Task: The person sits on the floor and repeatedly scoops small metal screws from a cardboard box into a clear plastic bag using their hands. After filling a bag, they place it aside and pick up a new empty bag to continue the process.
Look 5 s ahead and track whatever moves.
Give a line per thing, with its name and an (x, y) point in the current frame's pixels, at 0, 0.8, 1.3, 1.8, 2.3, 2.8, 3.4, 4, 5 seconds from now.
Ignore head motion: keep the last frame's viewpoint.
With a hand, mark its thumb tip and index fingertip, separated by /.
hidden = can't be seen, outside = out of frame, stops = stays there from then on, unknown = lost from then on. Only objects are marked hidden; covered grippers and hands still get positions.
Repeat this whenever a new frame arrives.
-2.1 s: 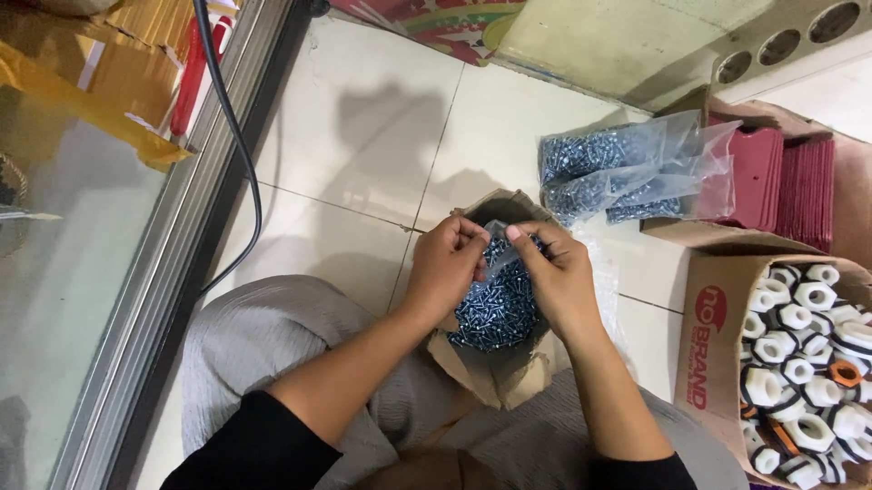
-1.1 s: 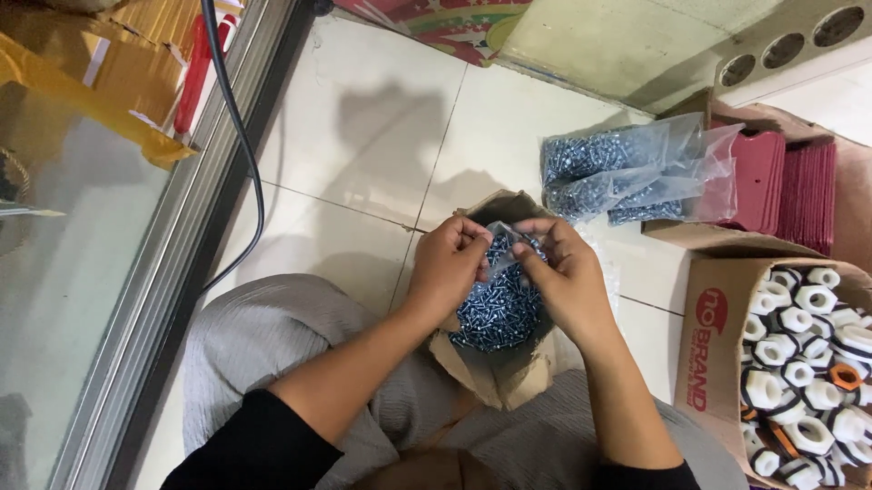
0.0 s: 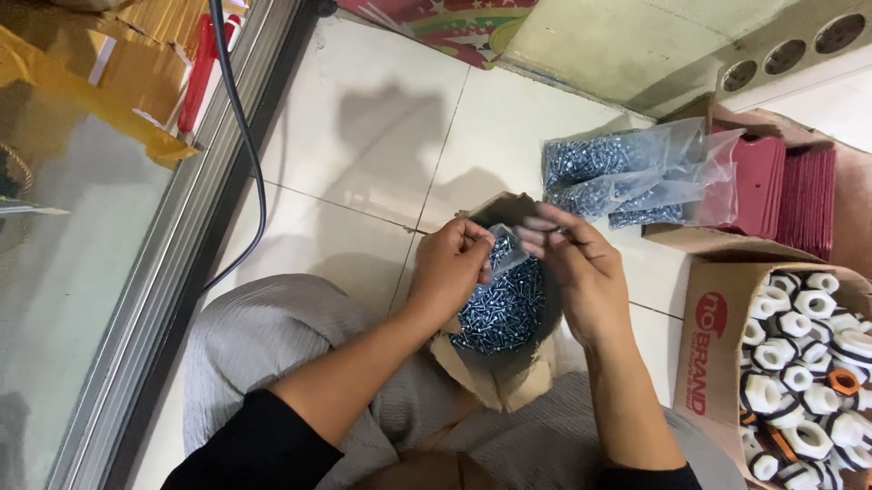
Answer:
clear plastic bag of screws: (504, 250) (506, 250) (505, 249) (506, 249) (507, 251) (503, 255) (502, 254) (513, 280) (518, 272)
left hand: (489, 240)/(493, 243) (488, 239)/(490, 241) (486, 240)/(489, 239) (489, 240)/(492, 239) (489, 240)/(492, 239) (489, 240)/(490, 240) (488, 239)/(492, 240) (503, 257)/(485, 267) (507, 292)/(506, 256)
right hand: (553, 239)/(540, 206) (489, 328)/(477, 315) (449, 321)/(448, 316) (468, 332)/(472, 336) (492, 333)/(479, 326) (532, 263)/(525, 252) (522, 231)/(524, 217) (537, 273)/(542, 267) (584, 203)/(576, 191)

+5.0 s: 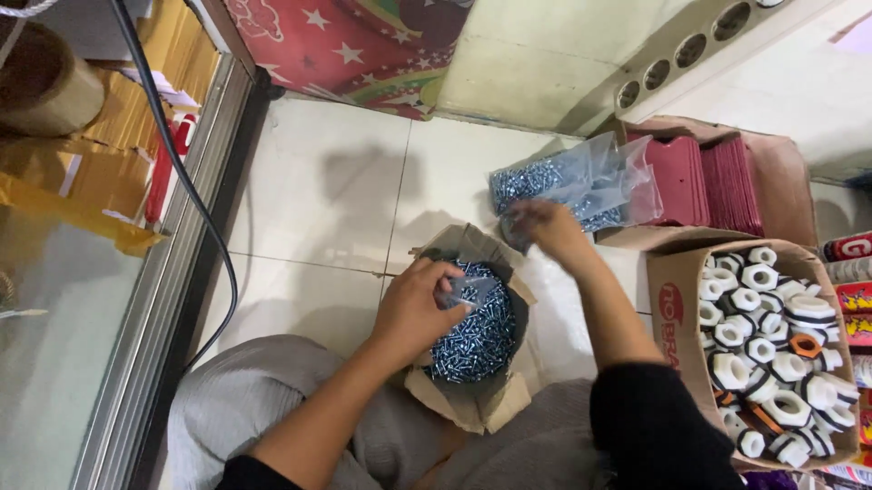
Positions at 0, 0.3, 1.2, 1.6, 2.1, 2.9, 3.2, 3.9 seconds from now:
clear plastic bag of screws: (471, 293) (471, 299) (472, 297) (471, 294) (472, 311) (491, 136) (494, 166) (503, 170)
clear plastic bag of screws: (545, 220) (550, 216) (547, 218) (535, 203) stops
left hand: (463, 313)/(459, 280) (453, 295)/(457, 288) (454, 286)/(457, 285) (452, 283)/(455, 282) (464, 284)/(465, 283) (387, 230)/(403, 231) stops
right hand: (526, 221)/(519, 212) (588, 201)/(584, 180) (564, 202)/(563, 205) (617, 170)/(627, 165) (479, 293)/(480, 298) (529, 109)/(536, 118) (520, 147)/(516, 157) (525, 139)/(520, 151)

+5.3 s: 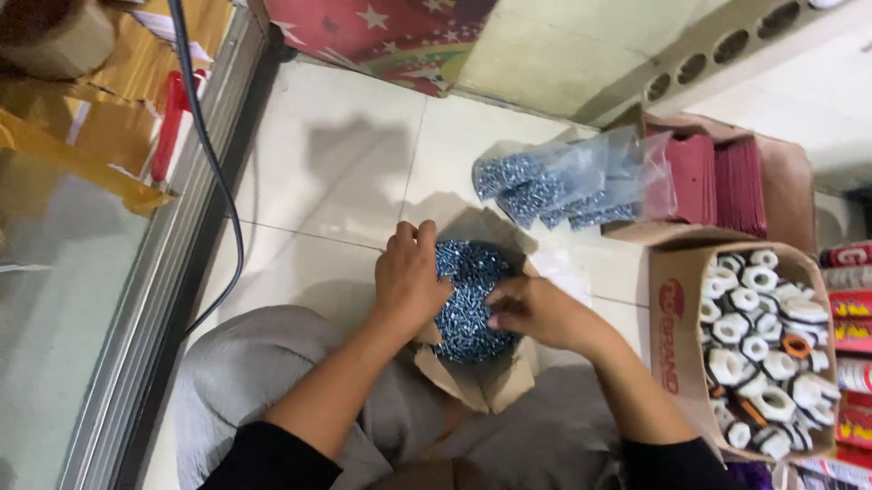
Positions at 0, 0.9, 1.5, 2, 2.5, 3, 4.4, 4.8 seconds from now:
cardboard box of screws: (471, 310) (485, 309) (552, 312) (559, 314) (485, 295) (486, 305) stops
empty clear plastic bag: hidden hidden hidden hidden (587, 270) (608, 237) (471, 277) (475, 269)
left hand: (442, 281)/(430, 232) (441, 275)/(431, 288) (537, 282)/(523, 286) (545, 284)/(529, 293) (416, 268)/(406, 277) (461, 243)/(425, 235) (477, 272)/(460, 245) (460, 257)/(453, 254)
right hand: (492, 320)/(484, 309) (568, 311)/(570, 312) (566, 328)/(568, 315) (563, 332)/(565, 319) (611, 298)/(612, 300) (603, 263)/(607, 256) (470, 290)/(483, 287) (472, 290)/(483, 256)

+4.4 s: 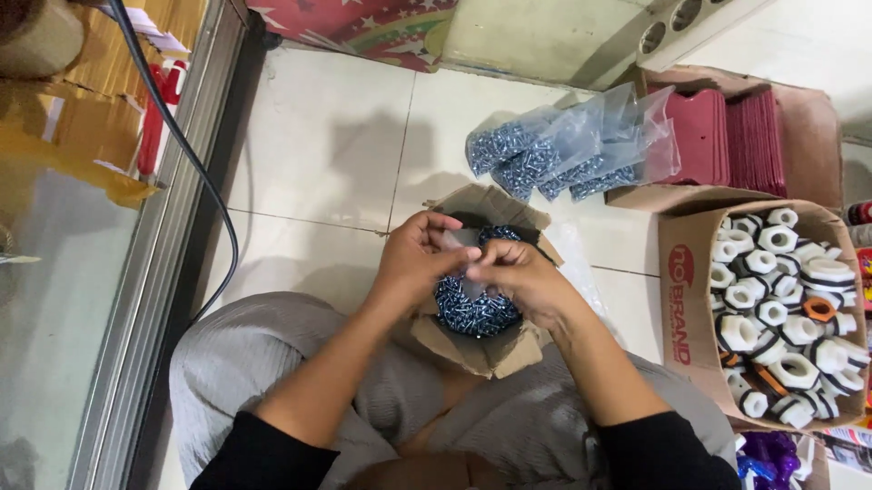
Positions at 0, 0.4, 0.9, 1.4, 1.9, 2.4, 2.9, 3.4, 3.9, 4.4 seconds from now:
handful of metal screws: hidden hidden hidden hidden hidden hidden (496, 280) (506, 273) (513, 259) (509, 256)
left hand: (472, 253)/(455, 226) (454, 238)/(448, 236) (452, 235)/(452, 233) (463, 251)/(464, 240) (455, 246)/(453, 243) (453, 241)/(455, 234) (452, 246)/(450, 242) (462, 253)/(457, 253) (469, 251)/(468, 255) (460, 249)/(463, 251)
right hand: (466, 271)/(479, 268) (470, 272)/(480, 236) (491, 244)/(489, 229) (468, 260)/(474, 249) (493, 285)/(483, 261) (487, 293)/(484, 289) (480, 297)/(486, 288) (504, 268)/(493, 267) (513, 259)/(493, 254) (507, 259)/(494, 250)

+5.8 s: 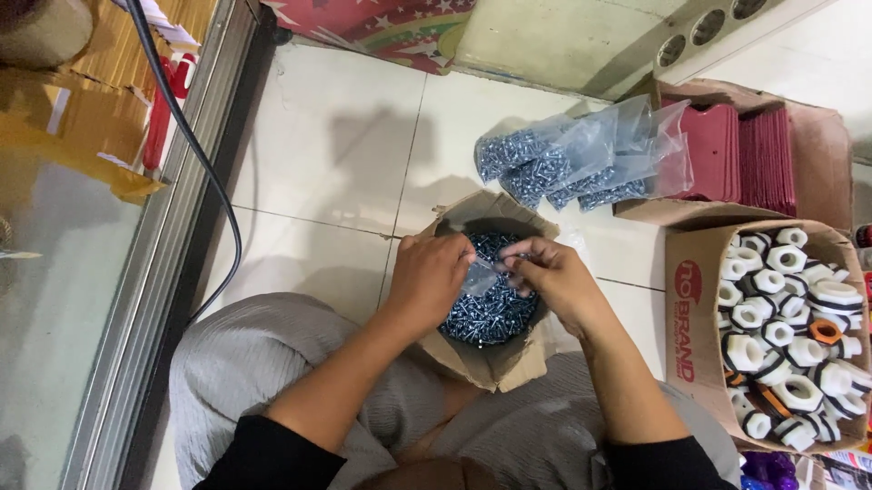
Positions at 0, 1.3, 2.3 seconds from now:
right hand: (509, 262)/(503, 254) (480, 263)/(473, 246) (497, 273)/(487, 258)

